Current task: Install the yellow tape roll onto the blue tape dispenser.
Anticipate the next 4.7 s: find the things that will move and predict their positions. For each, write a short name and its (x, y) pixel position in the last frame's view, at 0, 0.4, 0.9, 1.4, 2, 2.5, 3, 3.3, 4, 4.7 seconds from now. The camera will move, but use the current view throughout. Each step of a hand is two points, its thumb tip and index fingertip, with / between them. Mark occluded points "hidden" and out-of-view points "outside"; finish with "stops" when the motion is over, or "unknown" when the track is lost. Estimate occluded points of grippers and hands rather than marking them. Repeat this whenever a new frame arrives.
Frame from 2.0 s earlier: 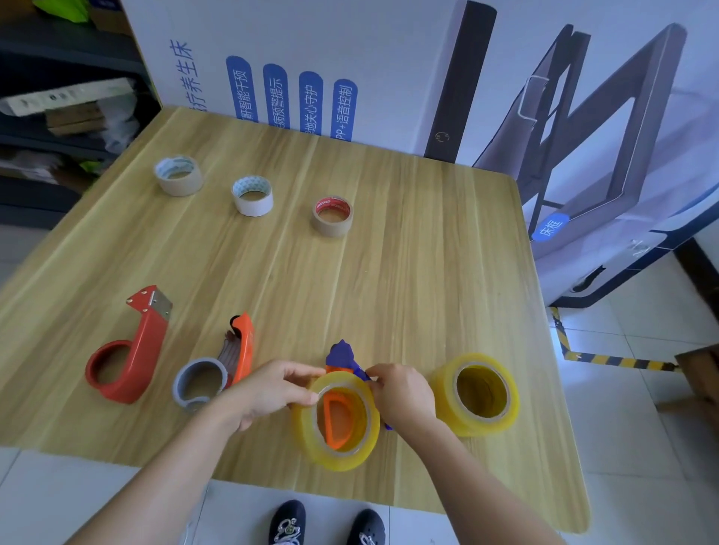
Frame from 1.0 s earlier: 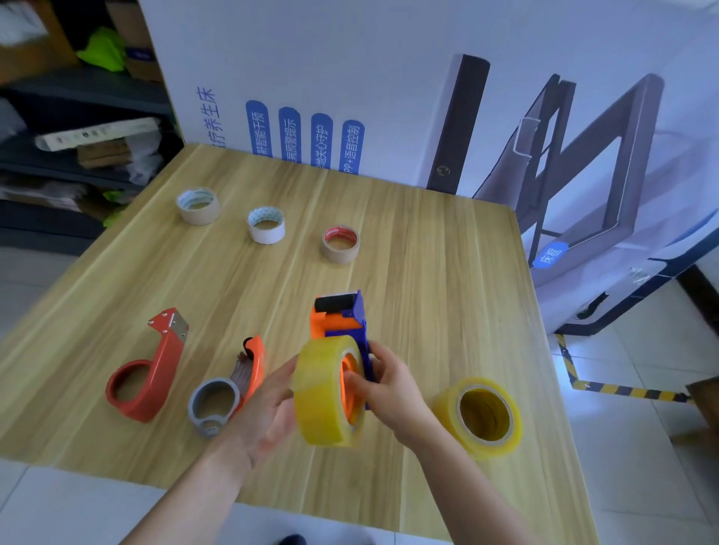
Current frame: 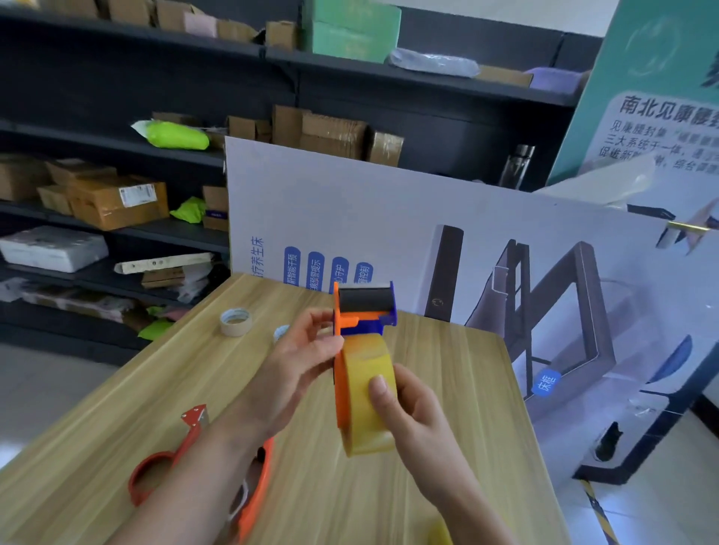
yellow tape roll: (367, 393) (377, 373) (374, 371) (364, 373) (356, 382) (353, 386) (350, 383) (344, 381) (358, 399) (352, 409)
blue tape dispenser with orange hub: (357, 348) (366, 330) (369, 319) (365, 317) (356, 323) (354, 328) (355, 326) (351, 324) (339, 356) (341, 365)
left hand: (341, 344)/(350, 318) (372, 332)/(350, 267) (382, 345)/(375, 340) (363, 324)/(361, 326) (360, 343)/(358, 344) (377, 360)/(360, 329) (333, 310)/(321, 320) (335, 287)/(318, 298) (344, 279)/(329, 291) (331, 252)/(324, 268)
right hand: (369, 378)/(351, 382) (382, 358)/(356, 357) (367, 365)/(370, 381) (354, 367)/(358, 375) (343, 377)/(349, 381) (340, 373)/(344, 384) (334, 374)/(347, 384) (330, 380)/(341, 380) (342, 368)/(347, 388) (341, 382)/(341, 400)

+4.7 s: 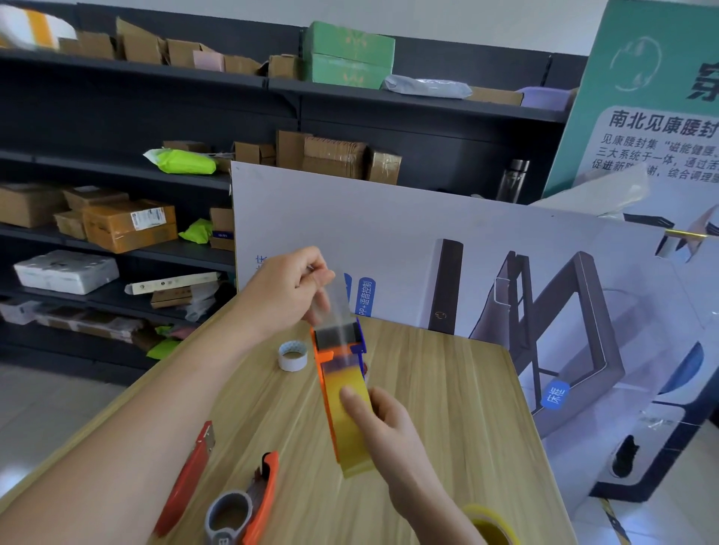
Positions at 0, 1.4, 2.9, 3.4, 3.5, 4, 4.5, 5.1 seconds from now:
yellow tape roll: (351, 419) (363, 433) (385, 432) (370, 517) (367, 538) outside stops
blue tape dispenser with orange hub: (339, 376) (346, 394) (368, 404) (358, 500) (355, 522) outside outside outside
left hand: (329, 269)/(322, 284) (313, 290)/(306, 296) (345, 423)/(368, 439) (341, 540)/outside outside outside (339, 544)/outside outside
right hand: (339, 392)/(341, 411) (368, 414)/(354, 423) (397, 394)/(379, 398) (375, 483)/(365, 497) (372, 501)/(362, 518) outside outside outside

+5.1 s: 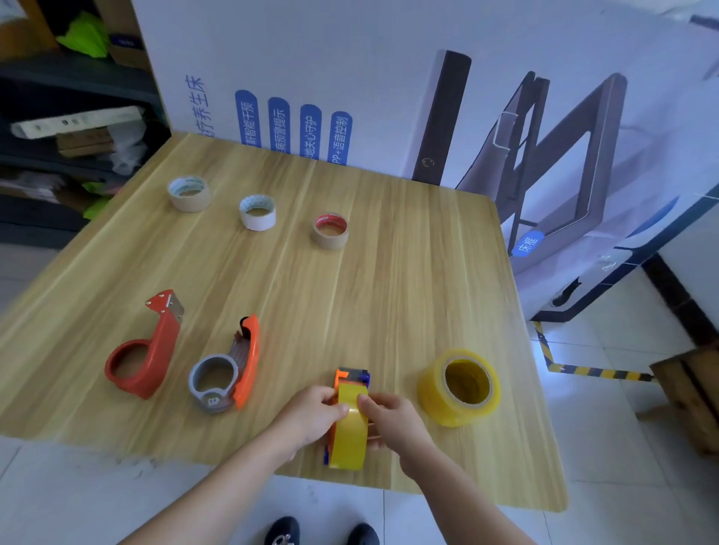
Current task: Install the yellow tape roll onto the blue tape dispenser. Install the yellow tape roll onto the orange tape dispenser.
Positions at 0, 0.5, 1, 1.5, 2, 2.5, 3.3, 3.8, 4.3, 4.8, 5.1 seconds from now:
yellow tape roll: (349, 426) (350, 406) stops
blue tape dispenser with orange hub: (345, 406) (341, 382) stops
yellow tape roll: (464, 384) (458, 382) (454, 383) (466, 311) (444, 264) (447, 246) (375, 248) (202, 224) (173, 237) (183, 234) (145, 220)
left hand: (348, 404)/(352, 404) (415, 366)/(405, 348) (442, 362)/(440, 348) (445, 303)/(456, 279) (411, 239)/(428, 213) (451, 210)/(424, 192) (333, 220)/(358, 172) (195, 218)/(209, 192) (145, 188)/(157, 157) (127, 180)/(133, 168) (87, 161)/(84, 175)
right hand: (360, 395)/(358, 400) (444, 369)/(452, 363) (479, 375)/(484, 375) (472, 329)/(482, 313) (484, 255)/(453, 264) (478, 299)/(473, 278) (396, 236)/(348, 216) (179, 220)/(127, 190) (137, 173)/(113, 204) (157, 233)/(136, 210) (120, 222)/(105, 211)

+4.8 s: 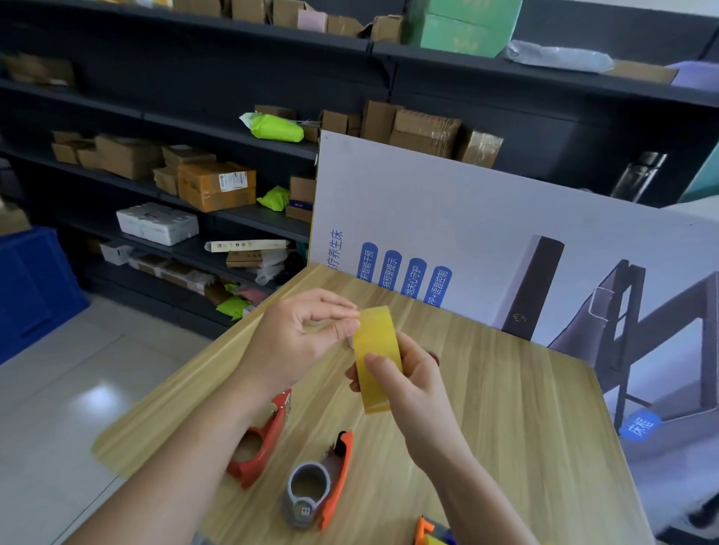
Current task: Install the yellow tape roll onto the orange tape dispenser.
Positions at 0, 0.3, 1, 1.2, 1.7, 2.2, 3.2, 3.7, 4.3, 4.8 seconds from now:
yellow tape roll: (376, 360) (344, 342) (296, 327) (316, 346) (303, 458) (296, 477) (324, 492) (321, 484) (321, 449) (323, 393)
orange and grey tape dispenser: (320, 483) (320, 483) (320, 483) (320, 483) (320, 483) (327, 472) (333, 468) (333, 461) (340, 426) (340, 359)
left hand: (356, 321)/(362, 316) (326, 303)/(322, 311) (287, 288)/(303, 293) (312, 334)/(316, 321) (299, 447)/(312, 426) (290, 459)/(311, 440) (314, 469)/(329, 443) (309, 449)/(319, 442) (300, 404)/(310, 401) (318, 348)/(339, 367)
right hand: (369, 358)/(355, 340) (336, 343)/(327, 334) (282, 343)/(291, 341) (291, 366)/(293, 354) (346, 430)/(360, 431) (362, 458)/(358, 463) (345, 464)/(345, 459) (349, 464)/(342, 454) (345, 440)/(351, 419) (352, 379)/(352, 374)

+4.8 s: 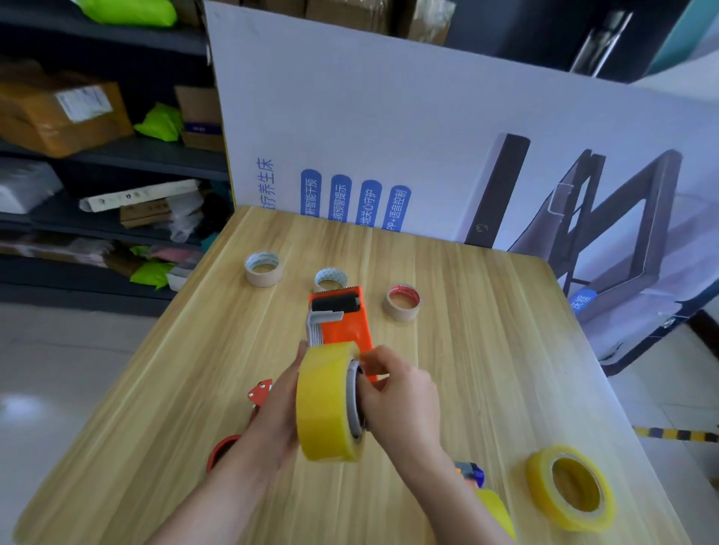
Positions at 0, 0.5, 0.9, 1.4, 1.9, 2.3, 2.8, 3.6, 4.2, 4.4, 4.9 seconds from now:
yellow tape roll: (329, 401) (320, 378) (306, 355) (309, 349) (299, 339) (301, 334) (310, 358) (325, 370) (313, 376) (323, 376) (328, 376)
orange and grey tape dispenser: (342, 354) (314, 334) (287, 307) (267, 303) (277, 278) (277, 274) (276, 320) (288, 333) (291, 324) (295, 326) (299, 324)
left hand: (307, 344)/(342, 363) (277, 316)/(336, 335) (253, 284)/(313, 294) (260, 277)/(268, 219) (255, 264)/(226, 216) (270, 290)/(263, 283) (259, 250)/(270, 267) (291, 242)/(285, 257) (234, 227)/(234, 246) (242, 234)/(249, 256) (270, 215)/(272, 268)
right hand: (360, 371)/(358, 364) (345, 349)/(337, 357) (288, 363)/(289, 341) (299, 339)/(286, 333) (283, 318)/(282, 306) (279, 324)/(283, 303) (284, 344)/(281, 331) (307, 364)/(310, 354) (296, 364)/(309, 362) (297, 341)/(306, 363) (298, 336)/(306, 354)

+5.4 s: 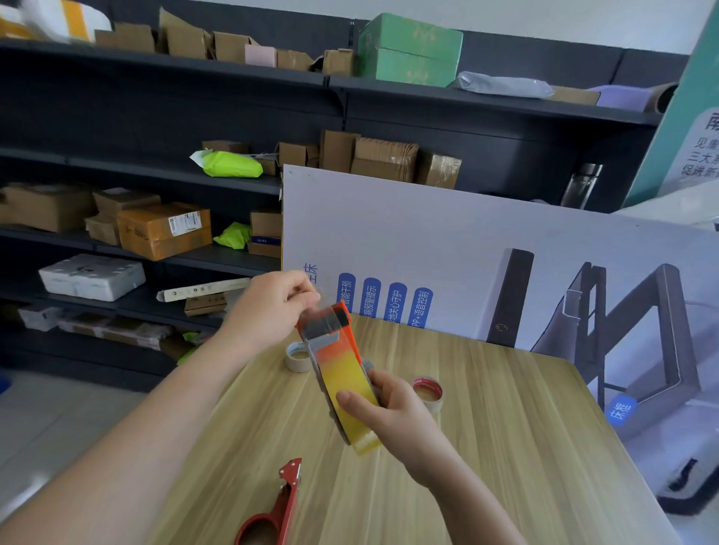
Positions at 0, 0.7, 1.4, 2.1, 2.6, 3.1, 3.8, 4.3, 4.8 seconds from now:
yellow tape roll: (352, 403) (349, 427) (355, 431) (370, 425) (378, 432) (392, 459) (400, 529) outside outside
orange and grey tape dispenser: (334, 360) (325, 383) (328, 388) (351, 397) (357, 407) (368, 432) (376, 489) (367, 534) (393, 541)
left hand: (318, 290)/(316, 303) (295, 265)/(293, 276) (273, 262)/(270, 267) (303, 381)/(310, 375) (339, 412)/(352, 407) (339, 437)/(353, 454) (336, 515)/(365, 510) outside outside
right hand: (337, 393)/(342, 388) (337, 394)/(347, 418) (350, 416)/(355, 432) (380, 390)/(370, 400) (388, 392)/(380, 398) (401, 412)/(386, 420) (411, 473)/(398, 476) (404, 517)/(394, 525) (429, 527)/(420, 533)

